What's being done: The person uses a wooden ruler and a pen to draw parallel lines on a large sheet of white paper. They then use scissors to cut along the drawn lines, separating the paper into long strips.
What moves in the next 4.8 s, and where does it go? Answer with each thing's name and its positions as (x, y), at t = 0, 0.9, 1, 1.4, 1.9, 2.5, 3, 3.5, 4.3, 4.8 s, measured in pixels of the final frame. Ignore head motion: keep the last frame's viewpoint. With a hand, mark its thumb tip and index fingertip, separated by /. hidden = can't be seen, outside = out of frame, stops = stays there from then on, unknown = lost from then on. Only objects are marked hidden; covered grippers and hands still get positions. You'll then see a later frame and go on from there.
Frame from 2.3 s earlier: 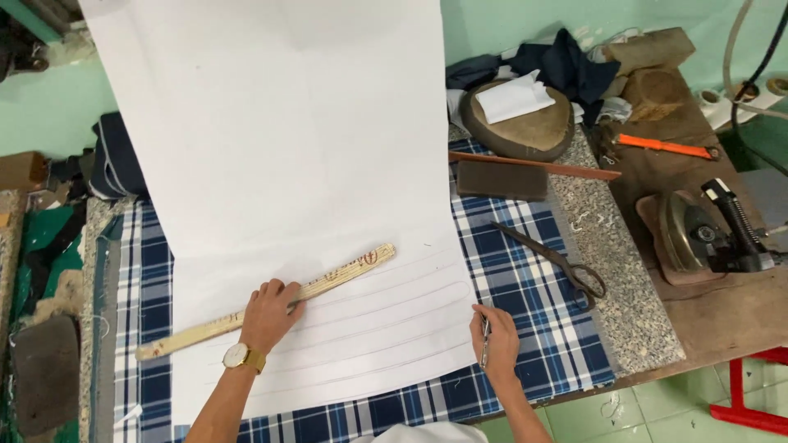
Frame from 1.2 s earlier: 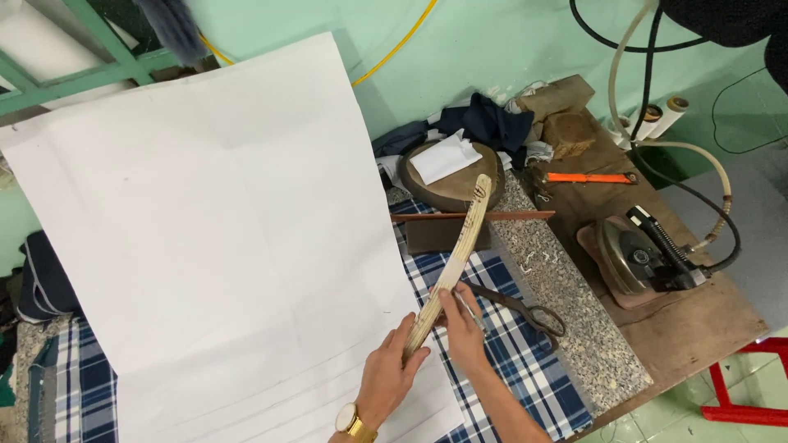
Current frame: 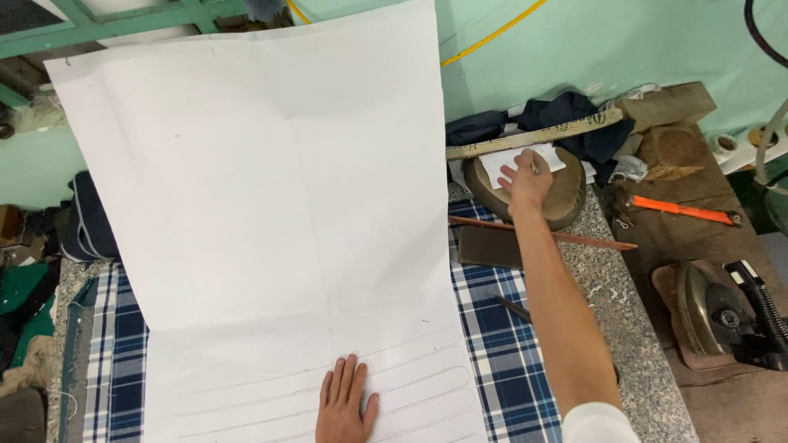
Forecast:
pen: (534, 166) (501, 271) (499, 279) (483, 328) stops
large black scissors: (517, 310) (517, 310) (517, 310) (517, 310) (517, 310) (567, 333) (558, 315) (556, 367) outside outside
large white paper sheet: (289, 240) (289, 240) (289, 240) (289, 240) (273, 286) (331, 348) outside stops
left hand: (376, 394)/(363, 363) (374, 402)/(362, 370) (373, 402)/(361, 370) (375, 399)/(364, 367) (351, 423)/(345, 389) outside/(400, 434) outside outside outside outside
right hand: (528, 151)/(529, 152) (496, 308)/(470, 278) (500, 300)/(483, 268) outside/(465, 419) outside/(467, 440) (590, 371)/(585, 358) (593, 358)/(580, 331) (586, 407)/(575, 380) outside outside

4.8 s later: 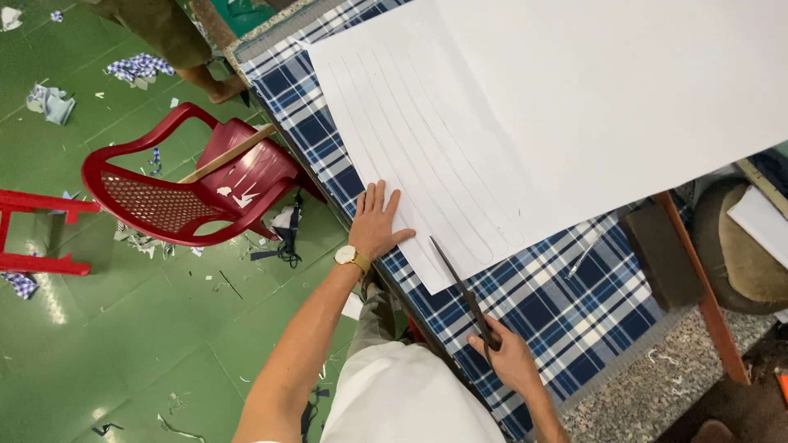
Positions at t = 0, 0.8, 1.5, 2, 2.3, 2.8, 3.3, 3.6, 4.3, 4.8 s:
large black scissors: (470, 299) (471, 303) (498, 350) (488, 336) stops
large white paper sheet: (554, 98) (554, 98) (547, 131) (540, 129) (537, 131) (533, 133) (526, 136) stops
left hand: (415, 231)/(397, 190) (426, 264)/(411, 231) stops
right hand: (470, 337)/(476, 318) (469, 336)/(479, 318) (521, 391)/(512, 370) (503, 373)/(497, 350) (511, 368)/(497, 350) (499, 377)/(500, 352) stops

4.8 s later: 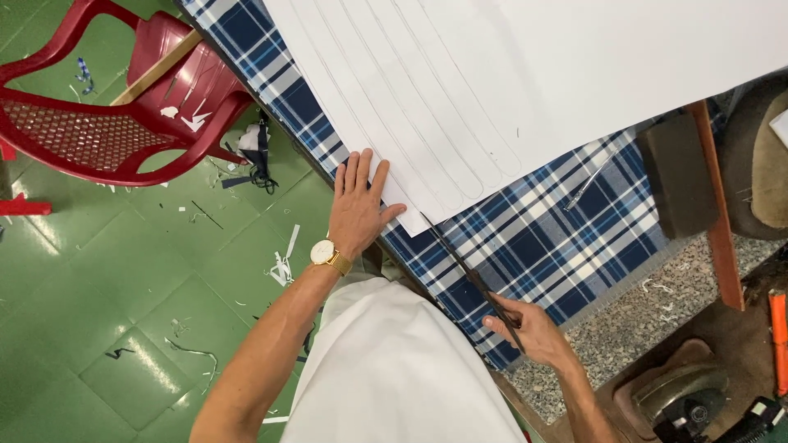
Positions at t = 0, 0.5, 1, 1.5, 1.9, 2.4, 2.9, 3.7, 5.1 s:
large black scissors: (475, 277) (475, 279) (474, 278) (472, 276) (473, 277) (474, 276) (473, 276) (472, 273) (459, 263)
right hand: (489, 322)/(486, 294) (488, 322)/(487, 293) (486, 323)/(486, 292) (484, 320)/(484, 290) (484, 319)/(484, 290) (485, 318)/(484, 289) (484, 318)/(485, 289) (482, 319)/(487, 289) (464, 303)/(472, 283)

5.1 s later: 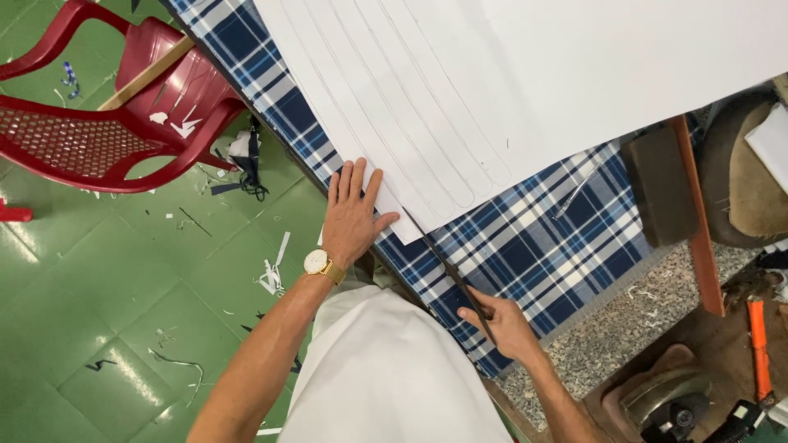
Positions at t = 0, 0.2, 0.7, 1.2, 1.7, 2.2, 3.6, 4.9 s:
large black scissors: (452, 271) (450, 268) (444, 262) (440, 255) (438, 256) (431, 245) (413, 222) (404, 208)
large white paper sheet: (529, 53) (532, 51) (532, 48) (529, 38) (525, 32) (516, 34) (517, 24) (505, 10)
left hand: (401, 214)/(380, 173) (401, 214)/(380, 173) (401, 214)/(380, 173) (392, 204)/(376, 171) (368, 190)/(357, 175) (367, 188)/(357, 175) (370, 189)/(358, 173) (333, 132)/(329, 131)
right hand: (457, 311)/(464, 291) (461, 312)/(468, 294) (448, 297)/(459, 280) (449, 298)/(459, 283) (445, 295)/(452, 274) (437, 287)/(441, 266) (416, 262)/(425, 248) (411, 247)/(411, 229)

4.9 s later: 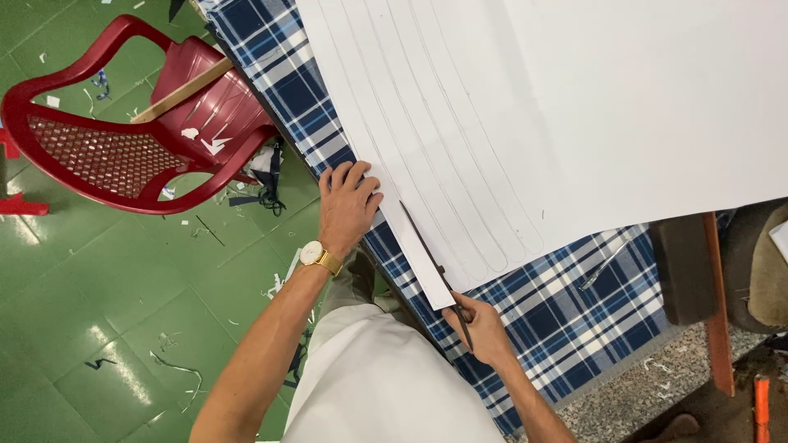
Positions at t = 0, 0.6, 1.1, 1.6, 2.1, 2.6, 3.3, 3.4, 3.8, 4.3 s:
large black scissors: (440, 269) (436, 264) (434, 263) (427, 251) (422, 245) (416, 235) (416, 229) (413, 225) (409, 217) (403, 206)
large white paper sheet: (560, 105) (559, 105) (562, 100) (561, 99) (564, 93) (563, 91) (563, 82) (561, 81) stops
left hand: (379, 193)/(375, 191) (381, 194)/(377, 188) (381, 194)/(375, 188) (381, 194)/(376, 188) (381, 193)/(375, 188) (381, 194)/(375, 188) (361, 155)/(358, 148) stops
right hand: (444, 311)/(443, 289) (435, 302)/(444, 287) (433, 302)/(440, 288) (425, 291)/(435, 274) (421, 285)/(429, 271) (416, 272)/(416, 259) (411, 266)/(418, 253) (411, 263)/(417, 249) (404, 253)/(410, 239) (403, 233)/(395, 237)

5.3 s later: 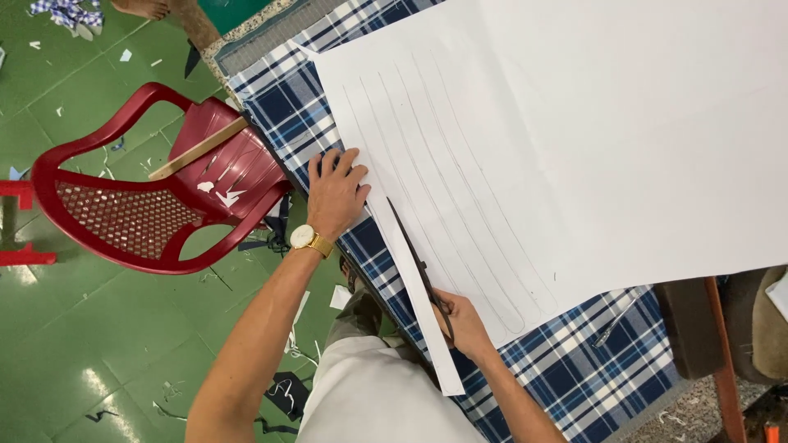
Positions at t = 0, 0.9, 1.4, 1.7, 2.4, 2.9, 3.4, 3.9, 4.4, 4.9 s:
large black scissors: (421, 266) (411, 247) (410, 247) (407, 239) (401, 232) (402, 233) (401, 232) (392, 215) (392, 212) (386, 199)
large white paper sheet: (573, 151) (564, 143) (569, 144) (570, 138) (566, 130) (568, 133) (565, 131) stops
left hand: (368, 186)/(364, 173) (366, 186)/(363, 172) (366, 186)/(363, 173) (368, 185)/(358, 173) (364, 180)/(357, 172) (352, 154)/(351, 140) stops
right hand: (422, 301)/(413, 299) (408, 279)/(413, 271) (404, 281)/(407, 272) (403, 271)/(405, 264) (404, 263)/(398, 257) (403, 263)/(399, 259) (400, 263)/(399, 259) (389, 243)/(394, 243) (387, 241)/(390, 241) (382, 227)/(386, 227)

